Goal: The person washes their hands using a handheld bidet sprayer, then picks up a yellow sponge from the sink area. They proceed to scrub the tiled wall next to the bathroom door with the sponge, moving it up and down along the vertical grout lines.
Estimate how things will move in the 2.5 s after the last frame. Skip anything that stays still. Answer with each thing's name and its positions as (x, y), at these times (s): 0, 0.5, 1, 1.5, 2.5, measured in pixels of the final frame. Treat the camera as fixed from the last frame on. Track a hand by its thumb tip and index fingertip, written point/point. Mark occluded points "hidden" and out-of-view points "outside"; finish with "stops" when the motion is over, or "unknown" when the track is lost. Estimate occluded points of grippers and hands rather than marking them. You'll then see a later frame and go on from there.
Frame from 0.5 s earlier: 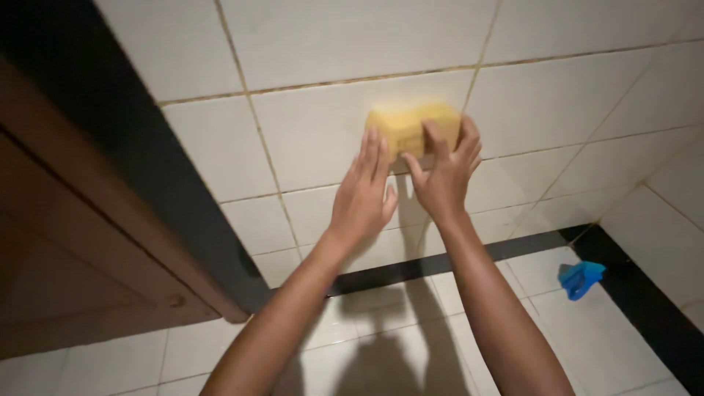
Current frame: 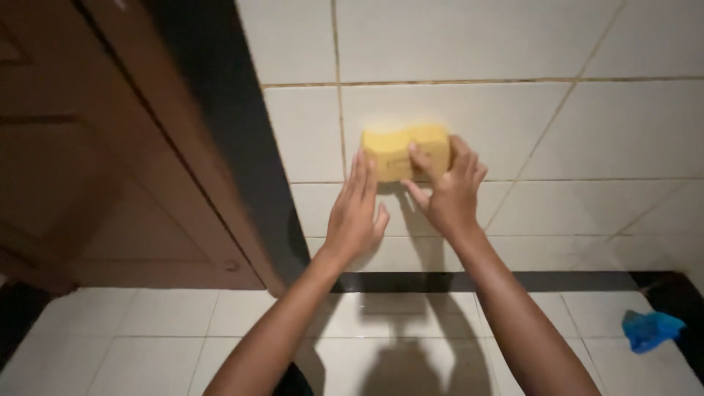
yellow sponge: (405, 153) (333, 165) (276, 167) (287, 224) (340, 237)
left hand: (382, 207)/(369, 157) (323, 220)/(292, 173) (263, 215)/(232, 168) (285, 265)/(259, 227) (331, 276)/(319, 242)
right hand: (406, 185)/(411, 146) (345, 184)/(335, 158) (292, 197)/(281, 170) (313, 240)/(294, 227) (362, 250)/(352, 241)

